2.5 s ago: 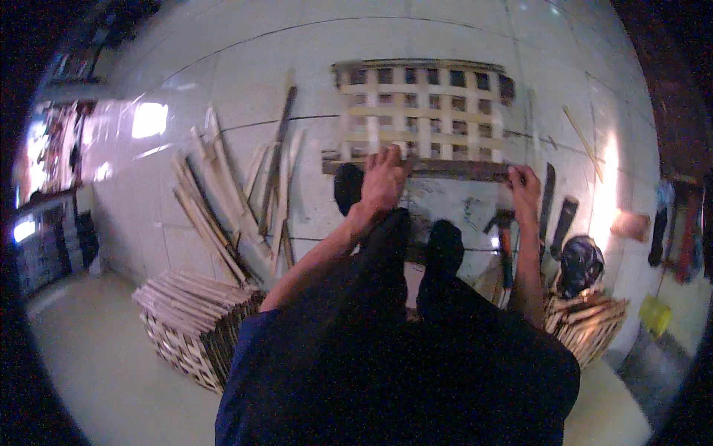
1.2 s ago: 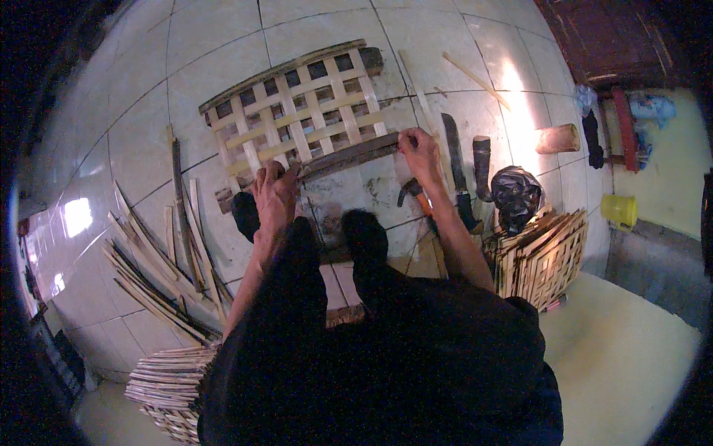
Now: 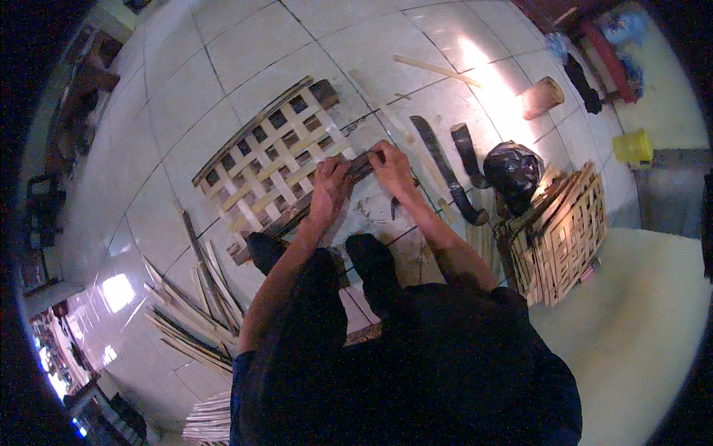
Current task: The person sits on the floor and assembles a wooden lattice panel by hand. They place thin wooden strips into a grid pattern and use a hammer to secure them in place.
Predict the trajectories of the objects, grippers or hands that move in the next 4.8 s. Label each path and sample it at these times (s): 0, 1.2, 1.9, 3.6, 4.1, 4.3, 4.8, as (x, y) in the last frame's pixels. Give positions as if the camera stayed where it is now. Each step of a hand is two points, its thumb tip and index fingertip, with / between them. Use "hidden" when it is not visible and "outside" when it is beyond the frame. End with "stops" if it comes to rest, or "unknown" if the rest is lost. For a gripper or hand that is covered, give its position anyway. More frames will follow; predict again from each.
claw hammer with orange and dark handle: (414, 212) (414, 212) (414, 212) (416, 217) (383, 180) stops
dark bamboo edging strip: (315, 201) (292, 212) stops
left hand: (346, 182)/(346, 162) (345, 167)/(338, 164) (348, 167)/(343, 162) stops
right hand: (368, 154)/(371, 152) (505, 157)/(510, 161) (518, 153)/(524, 154) (416, 220)/(418, 212) (383, 188)/(384, 186) stops

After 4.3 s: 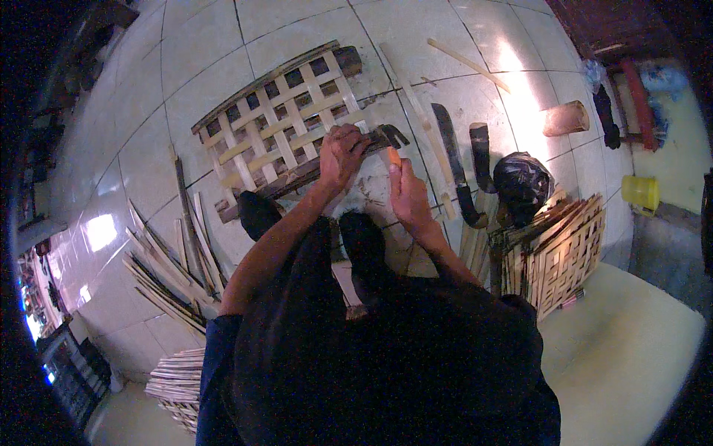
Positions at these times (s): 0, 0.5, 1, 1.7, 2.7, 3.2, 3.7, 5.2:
claw hammer with orange and dark handle: (396, 161) (398, 163) (396, 152) (391, 155) (410, 200) stops
left hand: (367, 144)/(363, 140) (363, 143)/(359, 136) (359, 148)/(358, 135) (359, 147)/(354, 132) (352, 151)/(351, 134) (212, 208)/(210, 204) (236, 212)/(230, 202) (235, 210)/(232, 193)
right hand: (394, 168)/(398, 170) (396, 167)/(397, 167) (394, 163)/(397, 158) (385, 165)/(392, 159) (457, 185)/(461, 181) (519, 163)/(522, 162) (536, 173)/(539, 172) (405, 136)/(402, 128)

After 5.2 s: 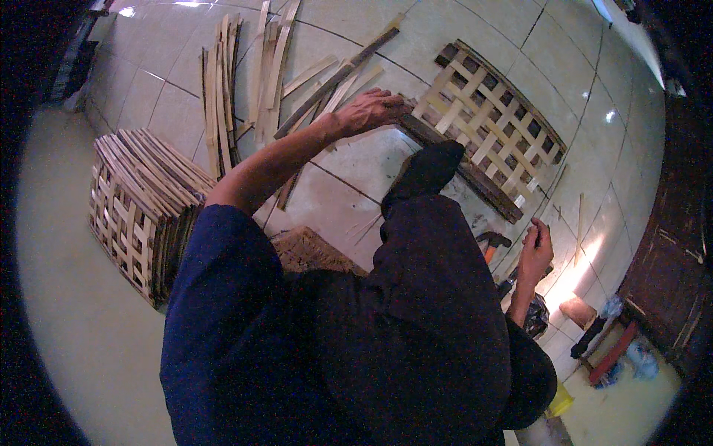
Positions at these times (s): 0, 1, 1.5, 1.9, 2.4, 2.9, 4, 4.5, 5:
left hand: (394, 120)/(411, 110) (444, 96)/(433, 91) (450, 92)/(433, 91) (452, 96)/(438, 95) (445, 95)/(436, 93) (446, 93)/(436, 95) (443, 92)/(436, 95) (435, 82)/(430, 77) (436, 183)/(445, 174)
right hand: (534, 231)/(535, 224) (423, 138)/(434, 120) (421, 136)/(435, 125) (430, 134)/(441, 125) (426, 136)/(434, 125) (426, 136)/(435, 127) (430, 141)/(431, 129) (435, 141)/(433, 131) (447, 175)/(469, 142)

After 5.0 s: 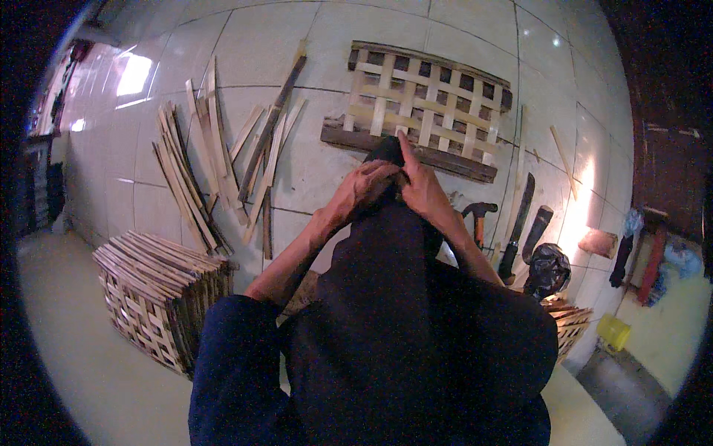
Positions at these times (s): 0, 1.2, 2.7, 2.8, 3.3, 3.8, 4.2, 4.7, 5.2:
claw hammer with orange and dark handle: (479, 231) (481, 226) (395, 153) (392, 152) (378, 150) (374, 151) (380, 153) (381, 142) (373, 143)
left hand: (390, 181)/(395, 169) (331, 136)/(333, 131) (343, 140)/(341, 131) (345, 141)/(342, 132) (347, 141)/(345, 134) (344, 143)/(343, 135) (346, 142)/(344, 135) (335, 133)/(322, 116) (336, 130)/(323, 115)
right hand: (397, 170)/(403, 130) (477, 237)/(477, 232) (403, 168)/(402, 170) (400, 167)/(402, 168) (380, 165)/(388, 161) (379, 162)/(385, 156) (382, 162)/(391, 159) (378, 158)/(385, 153) (377, 152)/(383, 148)

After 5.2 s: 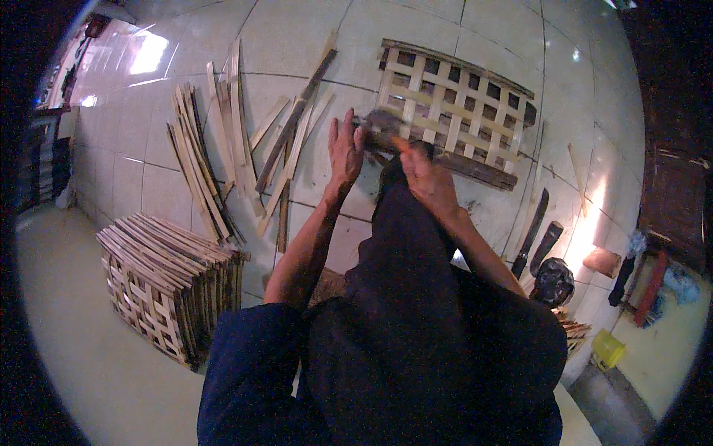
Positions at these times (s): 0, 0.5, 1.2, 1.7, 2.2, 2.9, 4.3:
claw hammer with orange and dark handle: (403, 147) (403, 149) (481, 235) (490, 235) (490, 235) (490, 235) (493, 196)
left hand: (362, 129)/(350, 112) (359, 132)/(348, 114) (355, 126)/(345, 108) (380, 116)/(374, 101) (439, 211)/(449, 203) (450, 221)/(463, 214) (460, 160)/(460, 154)
right hand: (406, 156)/(411, 153) (397, 163)/(408, 153) (481, 248)/(486, 248) (458, 232)/(466, 229) (458, 235)/(462, 232) (462, 224)/(471, 214) (483, 203)/(484, 202)

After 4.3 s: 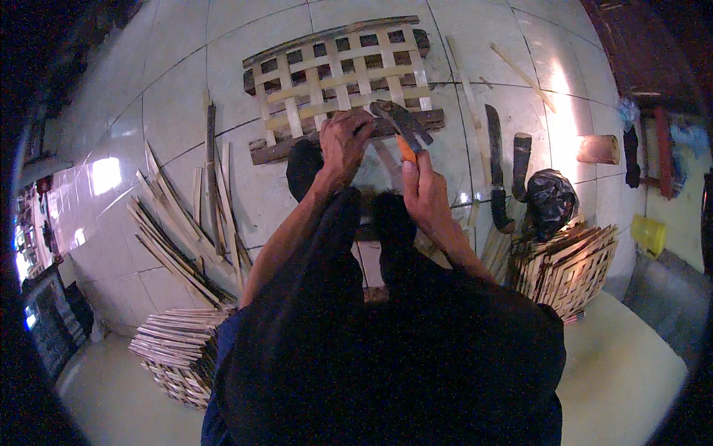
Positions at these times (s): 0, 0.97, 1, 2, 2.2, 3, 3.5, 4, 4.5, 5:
claw hammer with orange and dark handle: (409, 153) (405, 140) (405, 136) (456, 184) (454, 185) (454, 185) (454, 185) (454, 184) (395, 167) (351, 151)
left hand: (370, 131)/(368, 124) (362, 140)/(363, 123) (361, 140)/(362, 122) (337, 167)/(337, 154) (330, 164)/(328, 153) (351, 171)/(352, 164) (348, 166)/(349, 168) (321, 138)/(319, 133) (321, 140)/(319, 136) (326, 142)/(325, 138)
right hand: (404, 165)/(409, 162) (405, 156)/(410, 151) (405, 156)/(410, 152) (457, 195)/(465, 189) (416, 191)/(422, 176) (360, 162)/(363, 156) (367, 172)/(367, 161) (456, 199)/(464, 188) (399, 181)/(401, 169) (358, 165)/(365, 161)

